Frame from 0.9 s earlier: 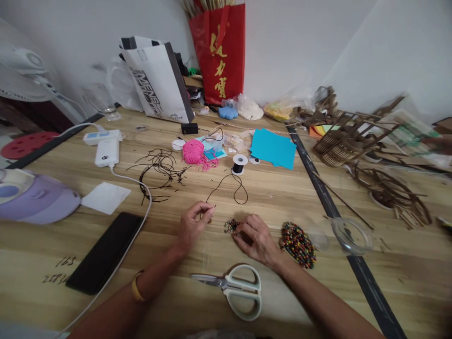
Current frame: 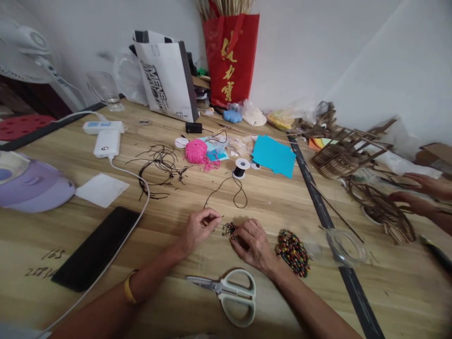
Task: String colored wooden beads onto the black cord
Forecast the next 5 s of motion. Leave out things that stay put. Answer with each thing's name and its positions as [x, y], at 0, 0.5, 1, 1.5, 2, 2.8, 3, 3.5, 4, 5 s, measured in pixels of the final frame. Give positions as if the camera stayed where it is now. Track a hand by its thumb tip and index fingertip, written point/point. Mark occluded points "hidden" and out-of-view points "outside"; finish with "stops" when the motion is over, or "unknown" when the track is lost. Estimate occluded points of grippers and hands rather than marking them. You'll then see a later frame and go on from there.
left hand: [220, 219]/[220, 222] [223, 224]/[223, 228] [227, 236]/[230, 238] [227, 237]/[231, 238] [227, 238]/[230, 239] [227, 237]/[230, 239] [228, 238]/[231, 239] [228, 236]/[232, 239] [227, 238]/[229, 236] [228, 231]/[228, 235]

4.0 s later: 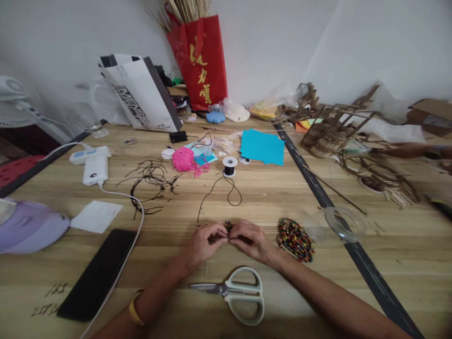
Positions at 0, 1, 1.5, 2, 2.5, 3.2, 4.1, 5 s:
left hand: [225, 239]/[227, 237] [224, 233]/[225, 237] [222, 230]/[222, 233] [222, 233]/[224, 235] [224, 235]/[226, 238] [224, 235]/[226, 239] [225, 236]/[227, 240] [227, 238]/[229, 241]

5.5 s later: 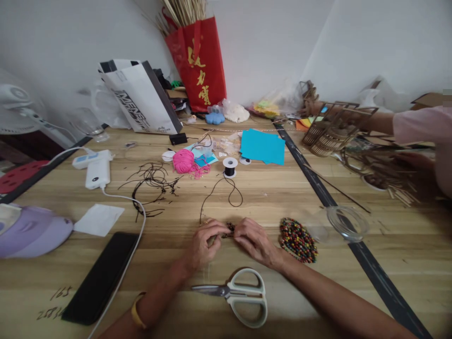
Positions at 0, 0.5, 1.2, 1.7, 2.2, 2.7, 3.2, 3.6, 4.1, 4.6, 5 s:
left hand: [221, 236]/[232, 236] [230, 239]/[232, 241] [222, 230]/[222, 234] [221, 229]/[221, 233] [221, 229]/[221, 233] [220, 229]/[221, 233] [221, 229]/[221, 234] [221, 230]/[221, 233] [222, 232]/[223, 235] [226, 237]/[228, 240] [226, 237]/[229, 240]
right hand: [237, 240]/[234, 241] [235, 241]/[232, 241] [241, 224]/[239, 226] [242, 224]/[238, 226] [233, 236]/[224, 223] [232, 240]/[222, 235] [232, 239]/[225, 234] [232, 239]/[225, 236] [233, 239]/[229, 239] stops

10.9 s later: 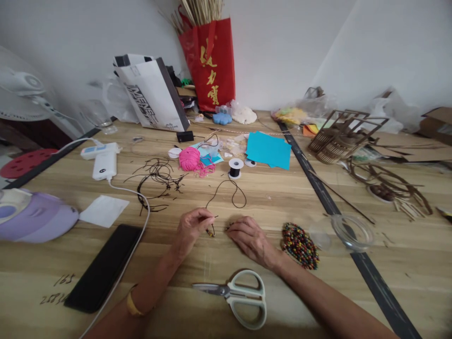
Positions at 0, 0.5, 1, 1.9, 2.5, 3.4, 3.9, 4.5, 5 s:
left hand: [214, 220]/[213, 221] [223, 227]/[222, 230] [224, 228]/[223, 231] [222, 226]/[221, 228] [227, 236]/[228, 238] [227, 236]/[229, 239] stops

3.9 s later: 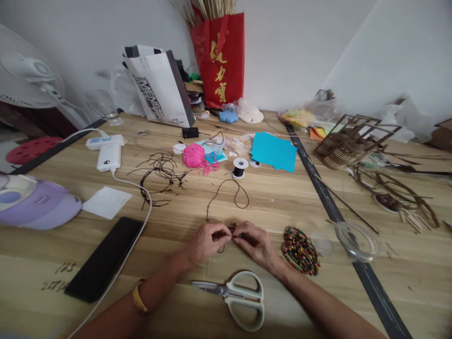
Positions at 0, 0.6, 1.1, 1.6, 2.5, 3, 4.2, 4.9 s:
left hand: [228, 238]/[231, 240] [230, 239]/[233, 241] [229, 238]/[233, 240] [224, 240]/[236, 233] [226, 229]/[227, 230] [225, 223]/[223, 228] [230, 238]/[233, 238] [229, 236]/[232, 238]

